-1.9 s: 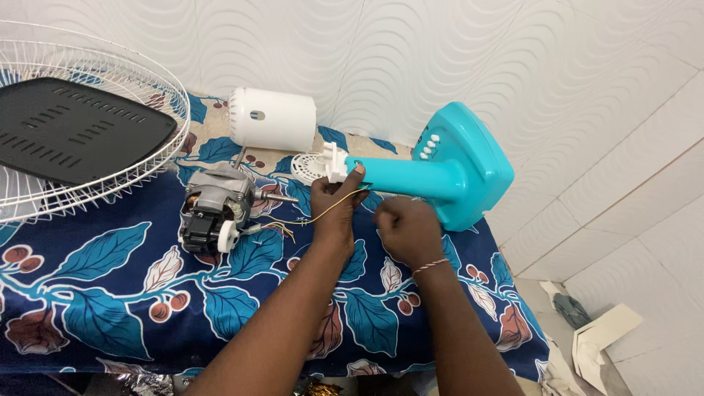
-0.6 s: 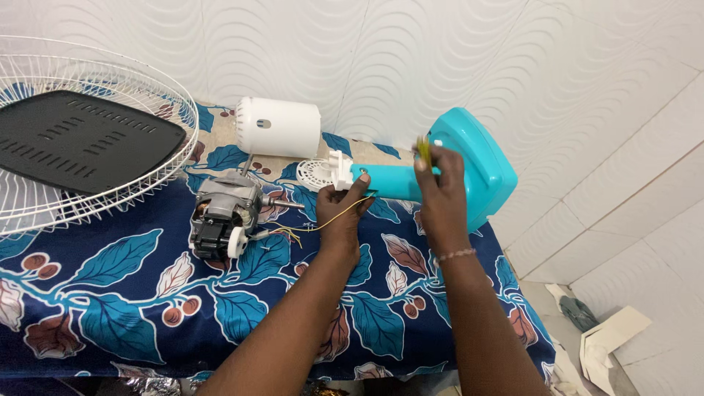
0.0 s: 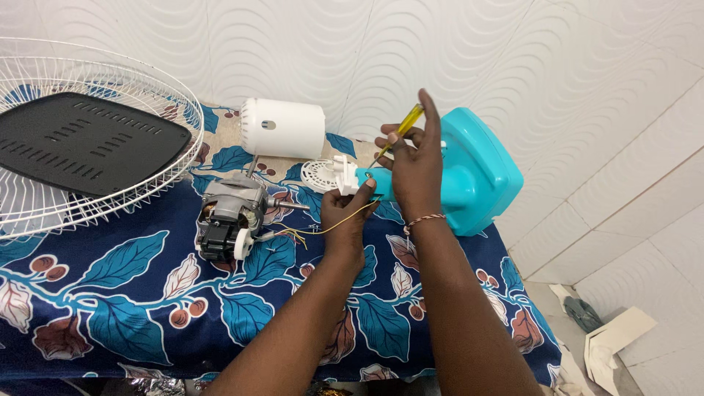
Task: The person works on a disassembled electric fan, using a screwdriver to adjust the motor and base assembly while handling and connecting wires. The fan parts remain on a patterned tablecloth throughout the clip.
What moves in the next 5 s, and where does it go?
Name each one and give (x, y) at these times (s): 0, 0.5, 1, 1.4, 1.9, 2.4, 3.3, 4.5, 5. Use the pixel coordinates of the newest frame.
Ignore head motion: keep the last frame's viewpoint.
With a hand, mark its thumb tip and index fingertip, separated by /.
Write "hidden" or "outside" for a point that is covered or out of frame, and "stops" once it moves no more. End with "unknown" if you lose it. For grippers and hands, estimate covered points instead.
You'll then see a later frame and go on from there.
yellow screwdriver: (397, 134) (394, 139) (376, 141) (376, 140) (377, 143) (377, 143) (374, 140) (374, 142) (372, 145)
right hand: (391, 138)/(422, 93) (389, 141)/(418, 96) (372, 138)/(385, 101) (369, 133)/(381, 102) (374, 127)/(381, 102) (371, 124)/(383, 106) (366, 128)/(378, 95) (377, 118)/(377, 97) (370, 121)/(372, 99)

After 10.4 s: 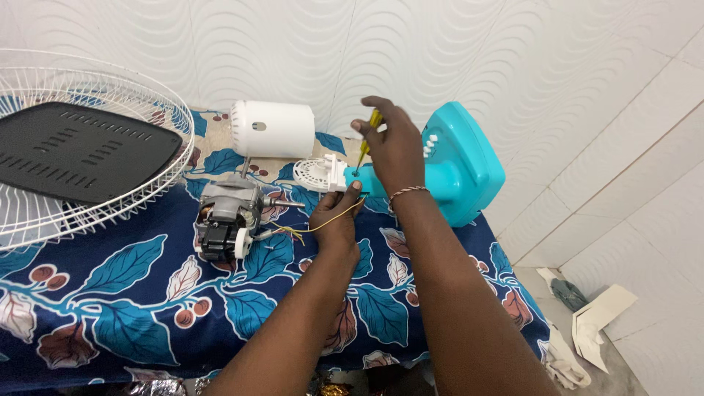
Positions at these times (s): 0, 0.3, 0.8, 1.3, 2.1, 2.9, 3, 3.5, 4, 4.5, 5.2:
right hand: (360, 121)/(366, 99) (354, 117)/(360, 97) (354, 121)/(352, 93) (362, 116)/(363, 90) (360, 116)/(363, 96) (362, 123)/(359, 98) (360, 125)/(366, 101) (364, 117)/(363, 89) (365, 129)/(365, 102) (347, 130)/(358, 115) (352, 118)/(355, 91)

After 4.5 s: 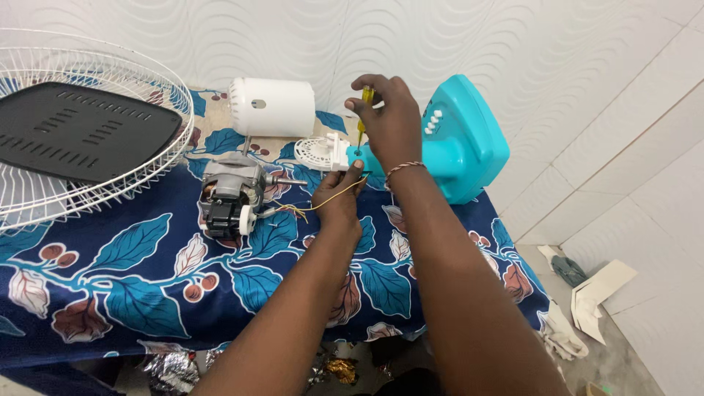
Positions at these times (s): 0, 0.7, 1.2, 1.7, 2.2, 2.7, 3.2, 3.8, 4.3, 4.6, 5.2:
yellow screwdriver: (363, 117) (357, 109) (360, 111) (368, 118) (371, 118) (362, 115) (425, 139) (404, 205) (429, 207) stops
left hand: (359, 163)/(355, 161) (360, 160)/(357, 160) (360, 160)/(357, 160) (359, 162)/(356, 160) (360, 162)/(356, 160) (360, 161)/(356, 160) (360, 163)/(350, 160) (367, 161)/(349, 161) (370, 162)/(356, 162) stops
right hand: (347, 104)/(358, 88) (353, 92)/(355, 63) (351, 99)/(357, 80) (362, 93)/(368, 75) (368, 91)/(368, 68) (360, 92)/(365, 80) (442, 125)/(447, 123) (417, 196)/(424, 191) (386, 164)/(387, 180) (388, 170)/(397, 175) (405, 166)/(407, 173)

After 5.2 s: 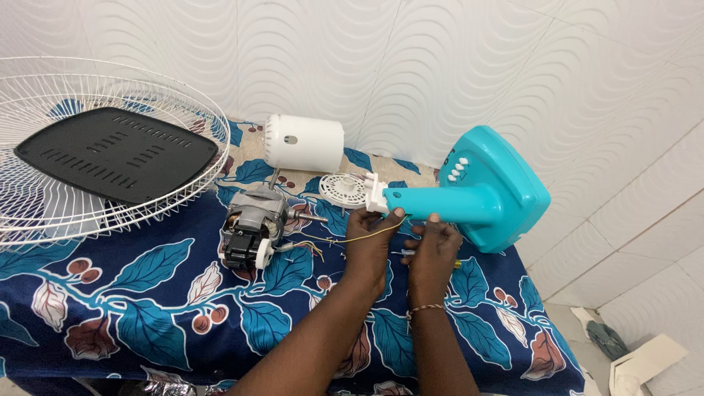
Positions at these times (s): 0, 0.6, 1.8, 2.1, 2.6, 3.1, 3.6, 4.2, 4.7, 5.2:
turquoise fan base with stem: (473, 202) (480, 204) (476, 206) (477, 205) (498, 207) (489, 209) (492, 209) (491, 210) (487, 211) (496, 211)
yellow screwdriver: (455, 263) hidden (431, 262) (447, 245) (426, 193) (412, 187) (415, 188) (411, 188) (410, 188) (413, 201)
left hand: (400, 212)/(381, 206) (378, 203)/(392, 210) (392, 217)/(388, 218) (389, 216)/(387, 216) (390, 217)/(386, 216) (388, 219)/(386, 218) (389, 218)/(385, 219) (389, 219)/(385, 220) (391, 221)/(386, 219) (392, 226)/(388, 219)
right hand: (432, 216)/(435, 222) (447, 210)/(429, 220) (435, 271)/(446, 259) (467, 237)/(470, 229) (442, 173)/(448, 157) (416, 165)/(422, 139) (424, 163)/(423, 140) (419, 165)/(414, 142) (414, 161)/(412, 139) (417, 185)/(426, 165)

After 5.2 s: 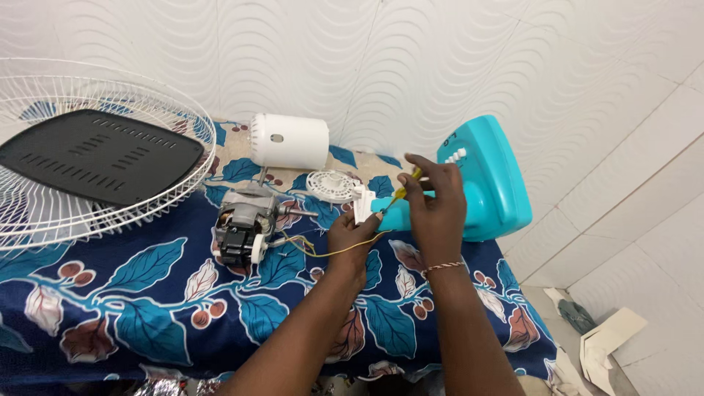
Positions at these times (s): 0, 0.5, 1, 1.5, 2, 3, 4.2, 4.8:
yellow screwdriver: (400, 190) (410, 221) (400, 232) (400, 233) (410, 243) (410, 252) (409, 255) (412, 257)
left hand: (379, 217)/(374, 211) (381, 222)/(370, 207) (385, 224)/(372, 205) (386, 227)/(369, 205) (386, 227)/(368, 203) (391, 235)/(376, 209) (402, 244)/(386, 225) (399, 244)/(390, 221)
right hand: (402, 177)/(409, 159) (415, 218)/(421, 212) (406, 237)/(418, 240) (406, 236)/(415, 245) (403, 246)/(412, 244) (409, 254)/(415, 253) (414, 258)/(416, 265) (416, 261)/(411, 272)

